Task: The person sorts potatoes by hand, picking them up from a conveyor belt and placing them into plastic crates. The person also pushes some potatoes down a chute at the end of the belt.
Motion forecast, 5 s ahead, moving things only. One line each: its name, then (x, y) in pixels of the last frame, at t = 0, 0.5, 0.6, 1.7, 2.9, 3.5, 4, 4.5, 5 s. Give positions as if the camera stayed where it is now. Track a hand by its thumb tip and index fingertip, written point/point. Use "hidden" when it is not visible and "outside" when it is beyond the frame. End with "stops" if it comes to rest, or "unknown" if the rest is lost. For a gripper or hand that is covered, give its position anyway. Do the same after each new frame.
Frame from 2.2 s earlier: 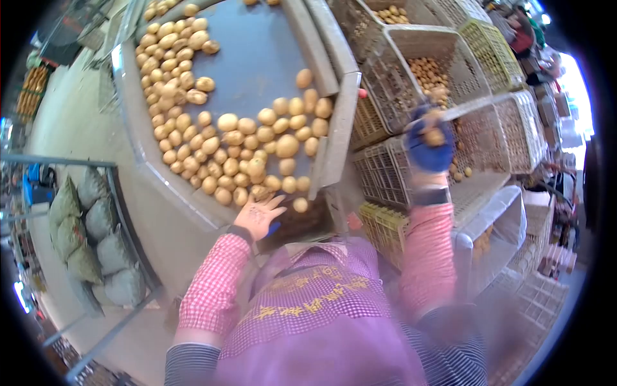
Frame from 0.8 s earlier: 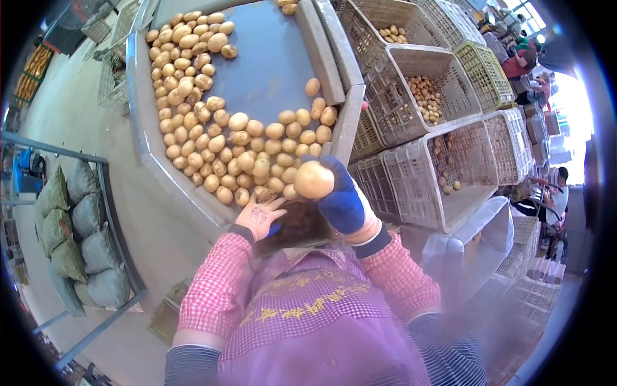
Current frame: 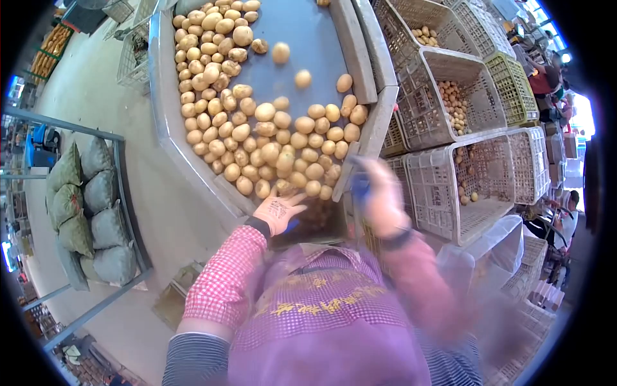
yellow potato: hidden (399, 62) (428, 17) hidden hidden hidden hidden hidden hidden
pair of yellow potatoes: hidden hidden hidden (278, 141) (353, 201) (341, 203) (478, 186) hidden hidden
right hand: (364, 179)/(355, 157) (396, 82)/(389, 58) (411, 48)/(410, 25) (261, 164)/(260, 134) (374, 196)/(354, 170) (361, 196)/(340, 176) (480, 185)/(484, 178) (356, 147)/(357, 128) (341, 123)/(339, 109)

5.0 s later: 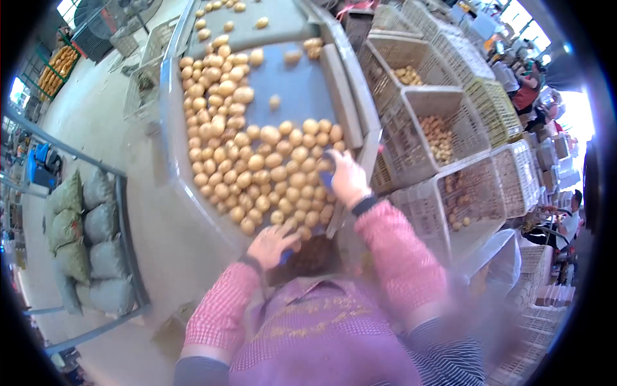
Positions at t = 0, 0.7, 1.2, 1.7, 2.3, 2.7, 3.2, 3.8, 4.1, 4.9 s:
pale oval potato: (328, 162) (357, 130) (332, 202) hidden hidden hidden hidden hidden hidden hidden
large round tan potato: (270, 135) (270, 135) (270, 135) (270, 135) (270, 135) (270, 135) (266, 164) (286, 205) (373, 210) hidden
left hand: (289, 252)/(300, 236) (287, 253)/(299, 246) (288, 255)/(299, 245) (294, 254)/(305, 245) (260, 218)/(246, 190) (285, 249)/(287, 229) (282, 250)/(298, 245) (292, 253)/(296, 242) (290, 256)/(296, 244) (286, 251)/(295, 242)
right hand: (331, 167)/(329, 155) (370, 118)/(358, 104) (351, 202)/(340, 181) (482, 245)/(489, 235) (310, 222)/(298, 203) (309, 238)/(301, 230) (273, 171)/(267, 152) (290, 221)/(288, 186) (394, 210)/(381, 202) (310, 153)/(299, 132)

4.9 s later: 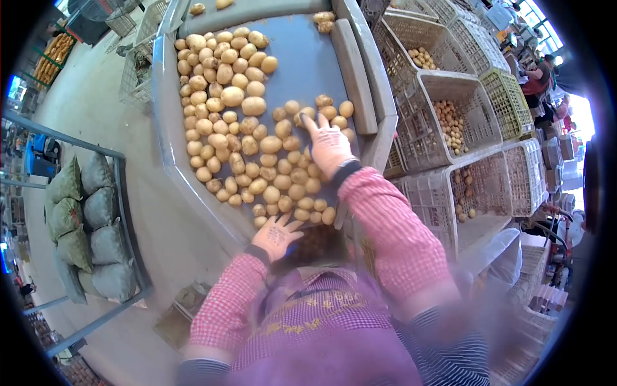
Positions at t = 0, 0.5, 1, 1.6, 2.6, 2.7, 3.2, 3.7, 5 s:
blemished potato: (305, 118) (366, 107) hidden hidden hidden hidden hidden hidden hidden
large tan potato: (254, 106) (254, 106) (254, 106) (240, 85) (343, 212) (356, 227) (475, 246) hidden hidden
large oval yellow potato: (232, 96) (232, 96) (232, 96) (232, 96) (330, 187) (348, 200) (484, 232) hidden hidden
right hand: (320, 140)/(308, 116) (362, 124)/(372, 98) outside (235, 72)/(233, 75) (318, 211)/(321, 176) (338, 224)/(334, 194) (484, 241)/(481, 232) (395, 199)/(389, 183) (292, 166)/(283, 151)

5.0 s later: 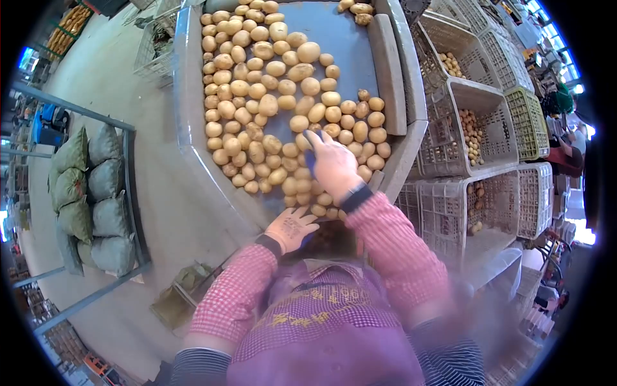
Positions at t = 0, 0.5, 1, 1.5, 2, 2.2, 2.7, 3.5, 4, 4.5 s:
smooth yellow potato: hidden (315, 166) (351, 179) (340, 190) (326, 202) (332, 198) (350, 200) (384, 202) (407, 236) (408, 248)
large tan potato: (268, 105) (268, 105) (268, 105) (274, 153) (314, 172) (326, 166) (358, 169) (415, 175) (451, 218) (443, 228)
large pale yellow potato: (308, 52) (308, 52) (308, 52) (308, 52) (308, 52) (308, 52) (322, 85) (347, 161) (368, 191) (377, 197)
left hand: (302, 234)/(314, 227) (307, 233)/(319, 222) (314, 232)/(322, 221) (304, 237)/(314, 230) stops
right hand: (317, 156)/(310, 139) (316, 172)/(311, 153) (337, 174)/(337, 161) (281, 162)/(275, 140) (317, 198)/(313, 168) (327, 190)/(321, 166) (326, 131)/(325, 121) (363, 201)/(378, 158) (377, 237)/(412, 190) (438, 210)/(401, 189)

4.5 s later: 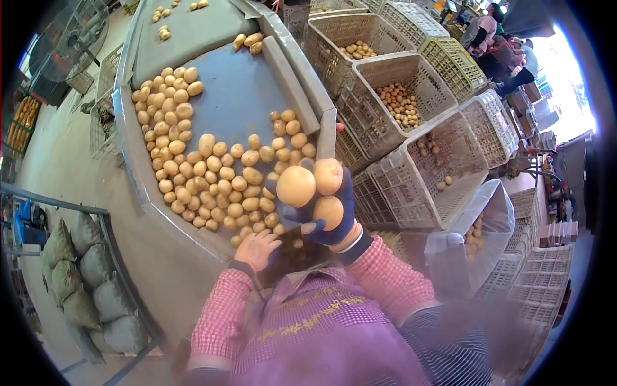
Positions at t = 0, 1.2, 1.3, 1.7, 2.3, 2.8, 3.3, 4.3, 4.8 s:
yellow potato: hidden hidden hidden hidden (261, 213) (369, 22) hidden hidden hidden
small blemished potato: hidden hidden hidden hidden hidden hidden hidden (286, 171) (392, 189)
left hand: (269, 250)/(279, 243) (272, 251)/(278, 243) (272, 252)/(278, 244) (256, 240)/(253, 224) (276, 252)/(282, 238) (278, 255)/(282, 237) (254, 232)/(249, 215) (271, 247)/(275, 227) (270, 250)/(276, 229)
right hand: (339, 170)/(296, 167) (471, 216)/(476, 207) (419, 195)/(417, 181) (285, 210)/(277, 205) (272, 212)/(264, 200) (344, 113)/(339, 89) (287, 216)/(278, 208) (282, 163)/(281, 164) (390, 184)/(380, 183)

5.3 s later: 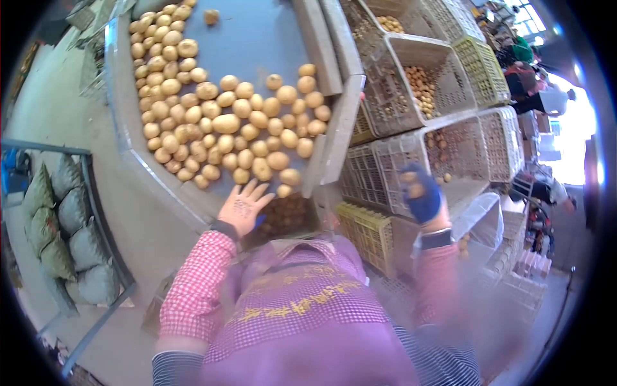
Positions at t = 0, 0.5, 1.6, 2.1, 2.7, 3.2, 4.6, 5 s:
long yellow potato: (227, 124) (227, 124) (292, 162) (368, 195) outside hidden hidden hidden
pair of yellow potatoes: hidden hidden hidden hidden hidden hidden (237, 137) (234, 162)
right hand: (426, 173)/(416, 164) (263, 149)/(252, 129) (281, 183)/(276, 158) (367, 208)/(361, 201) (431, 6)/outside (284, 180)/(271, 164) (236, 135)/(231, 130) (235, 145)/(222, 136)

